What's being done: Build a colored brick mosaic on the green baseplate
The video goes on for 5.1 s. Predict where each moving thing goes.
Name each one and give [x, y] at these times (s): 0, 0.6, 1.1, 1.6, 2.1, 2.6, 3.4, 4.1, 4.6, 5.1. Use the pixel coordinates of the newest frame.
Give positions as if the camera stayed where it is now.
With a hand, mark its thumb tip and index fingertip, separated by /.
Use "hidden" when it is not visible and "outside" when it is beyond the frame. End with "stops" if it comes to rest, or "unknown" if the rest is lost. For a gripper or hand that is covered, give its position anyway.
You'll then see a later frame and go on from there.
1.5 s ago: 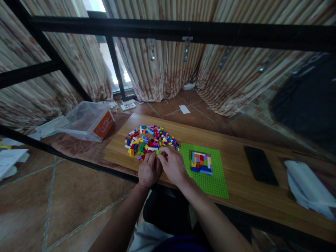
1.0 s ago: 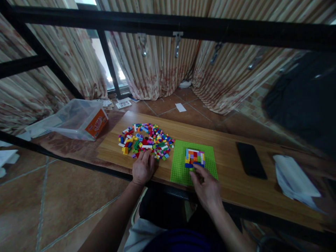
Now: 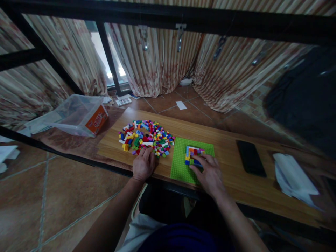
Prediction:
light blue brick: hidden hidden hidden [166, 153] [172, 155] [198, 157] [197, 157] [193, 157] stops
right hand: [191, 165]/[193, 157] [192, 165]/[191, 160] [191, 164]/[190, 157] [168, 156]/[165, 152] [172, 157]/[170, 154] [199, 160]/[196, 155] [198, 159]/[196, 156] [194, 159]/[191, 156] stops

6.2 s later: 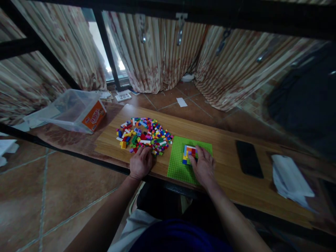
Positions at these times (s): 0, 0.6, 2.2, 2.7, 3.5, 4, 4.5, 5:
small lavender brick: hidden hidden [129, 152] [149, 159] [186, 173] [207, 163] [202, 161] [202, 161]
left hand: [151, 152]/[152, 148] [150, 151]/[152, 148] [150, 157]/[152, 155] [154, 160]/[153, 152] [149, 154]/[151, 155] stops
right hand: [191, 155]/[196, 146] [208, 167]/[209, 155] [147, 146]/[144, 143] unknown

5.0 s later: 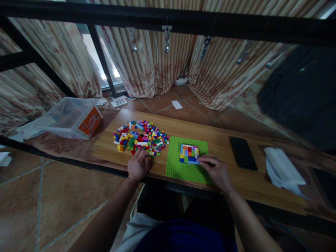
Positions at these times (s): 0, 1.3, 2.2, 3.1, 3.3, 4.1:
green baseplate with brick mosaic: [188, 159] [188, 159] [189, 158] [198, 160] [191, 158] [189, 156]
right hand: [200, 162]/[198, 160] [197, 156]/[200, 154] [180, 158]/[199, 147] [202, 166]/[194, 146] [197, 163]/[184, 145] [165, 141]/[162, 140]

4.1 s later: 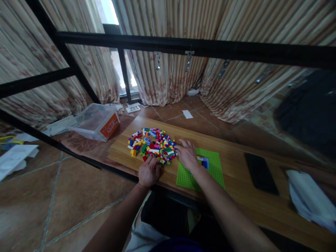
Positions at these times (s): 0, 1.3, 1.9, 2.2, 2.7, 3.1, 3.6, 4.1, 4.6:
dark blue brick: [176, 148] [209, 176] [215, 176] [213, 175] [209, 175] stops
right hand: [177, 150]/[174, 149] [213, 180]/[210, 177] [216, 178]/[215, 176] [214, 178]/[214, 175] [210, 176]/[210, 174] [209, 176]/[209, 174] [209, 179]/[207, 174] [212, 181]/[209, 173] [206, 186]/[202, 181]

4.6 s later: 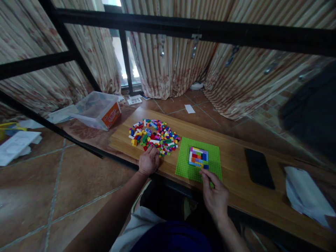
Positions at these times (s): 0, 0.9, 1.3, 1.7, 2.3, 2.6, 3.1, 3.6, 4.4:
small lime green brick: hidden [166, 150] [191, 176] [212, 174] [210, 164] [209, 165] [205, 165] stops
right hand: [203, 176]/[200, 171] [172, 157]/[166, 152] [192, 180]/[190, 174] [213, 177]/[212, 172] [211, 166]/[208, 163] [210, 167]/[209, 163] [205, 167]/[205, 165] [206, 168]/[204, 165] [211, 164]/[212, 160]

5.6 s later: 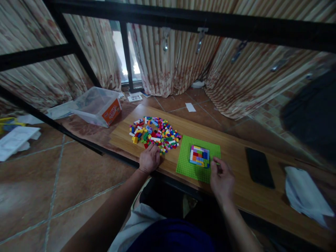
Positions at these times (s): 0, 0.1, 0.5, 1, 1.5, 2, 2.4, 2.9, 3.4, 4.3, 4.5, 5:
small lime green brick: hidden hidden hidden [165, 149] [173, 154] [206, 177] [209, 173] [207, 174] [204, 164] [207, 161] [206, 161] hidden
right hand: [213, 162]/[211, 158] [205, 162]/[202, 158] [173, 156]/[169, 154] [167, 146]/[163, 144] [174, 156]/[172, 154] [207, 180]/[203, 174] [209, 175]/[209, 172] [207, 174]/[207, 173] [208, 166]/[204, 164] [209, 165]/[209, 159] [210, 162]/[212, 156] [204, 161]/[208, 154]

